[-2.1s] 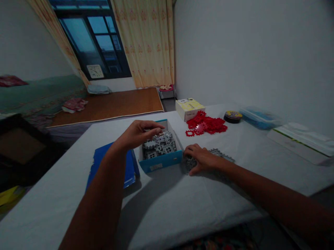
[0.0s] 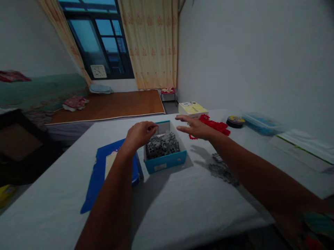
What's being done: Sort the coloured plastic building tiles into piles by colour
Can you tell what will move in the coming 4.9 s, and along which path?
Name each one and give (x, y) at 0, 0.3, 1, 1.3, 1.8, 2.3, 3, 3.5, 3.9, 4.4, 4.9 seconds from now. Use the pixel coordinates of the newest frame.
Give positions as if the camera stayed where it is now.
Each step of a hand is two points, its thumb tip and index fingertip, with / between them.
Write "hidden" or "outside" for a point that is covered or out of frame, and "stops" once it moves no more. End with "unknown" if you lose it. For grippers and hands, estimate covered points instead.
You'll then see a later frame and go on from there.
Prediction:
light blue shoebox base: (164, 153) (164, 153) (164, 153) (164, 153) (164, 153) (164, 153) (164, 153) (160, 164) (206, 161) (244, 159) (243, 158)
dark blue shoebox lid with beige label: (109, 168) (109, 168) (109, 168) (109, 168) (109, 168) (98, 162) (159, 139) (156, 143) (183, 138) (279, 149) (269, 138)
bunch of grey tiles: (222, 169) (222, 169) (222, 162) (190, 131) hidden hidden hidden hidden hidden hidden hidden
left hand: (155, 128)/(157, 128) (156, 129)/(156, 127) (155, 129)/(156, 128) (151, 126)/(152, 124) (102, 160)/(95, 162) (84, 164)/(79, 154) (148, 137)/(144, 134) (146, 143)/(143, 149) (173, 143)/(168, 140) (211, 158)/(209, 153) (190, 155)/(189, 151)
right hand: (181, 127)/(177, 119) (218, 169)/(206, 147) (217, 166)/(214, 159) (183, 131)/(182, 125) (156, 166)/(147, 160) (132, 187)/(114, 185) (181, 151)/(170, 144) (176, 144)/(169, 145) (212, 143)/(204, 132) (321, 157)/(304, 162) (325, 136)/(306, 137)

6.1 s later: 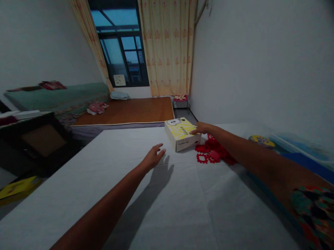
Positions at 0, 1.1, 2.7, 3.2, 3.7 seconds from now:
yellow patterned box lid: (182, 129) (168, 158) hidden (171, 140) (171, 140)
white cardboard box base: (184, 142) (169, 180) (148, 172) (142, 175) (142, 175)
left hand: (168, 149)/(165, 146) (158, 168)/(150, 152) (126, 196)/(128, 193) (191, 201)/(192, 174) (214, 170)/(204, 146)
right hand: (189, 134)/(193, 128) (185, 154)/(184, 146) unknown

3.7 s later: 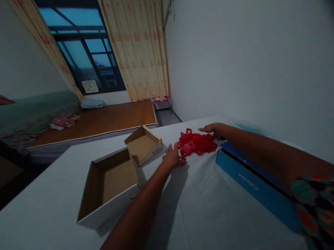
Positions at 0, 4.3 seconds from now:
bunch of red tiles: (196, 143) (184, 171)
left hand: (187, 164)/(178, 144) (186, 191)/(171, 161)

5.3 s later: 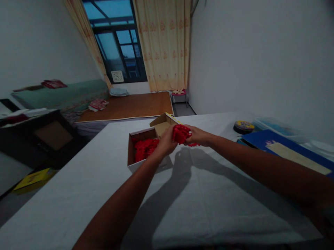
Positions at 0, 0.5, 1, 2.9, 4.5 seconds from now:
yellow patterned box lid: (164, 123) (164, 123) (164, 123) (166, 127) (158, 138)
white cardboard box base: (146, 151) (146, 151) (146, 151) (152, 152) (157, 162)
bunch of red tiles: (182, 134) (147, 149) stops
left hand: (178, 142)/(178, 127) (145, 147)/(144, 133) (189, 151)/(190, 141) (137, 149)/(137, 144) (131, 145)/(138, 147)
right hand: (184, 145)/(177, 133) (158, 132)/(156, 126) (190, 139)/(193, 133) (177, 125)/(179, 127) (168, 135)/(167, 135)

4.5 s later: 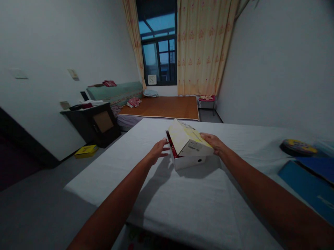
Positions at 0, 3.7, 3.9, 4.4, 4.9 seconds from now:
yellow patterned box lid: (188, 138) (261, 132) (258, 132) (263, 134) (263, 134)
white cardboard box base: (187, 158) (257, 148) (254, 148) (257, 148) (257, 148)
left hand: (166, 138)/(170, 141) (259, 146)/(253, 131) (256, 147)/(252, 136) (251, 155)/(249, 146) (221, 181)/(222, 184)

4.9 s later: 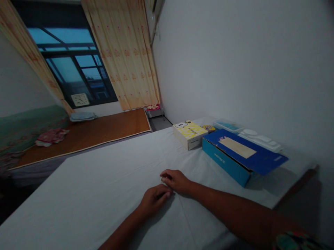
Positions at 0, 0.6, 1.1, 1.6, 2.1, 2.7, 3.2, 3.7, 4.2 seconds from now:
right hand: (162, 179)/(159, 177) (164, 181)/(163, 184) (164, 183)/(162, 185) (165, 186)/(163, 190) (167, 186)/(161, 188) (166, 186)/(164, 191) (166, 187)/(165, 192) (166, 187)/(165, 191) (168, 188)/(163, 189)

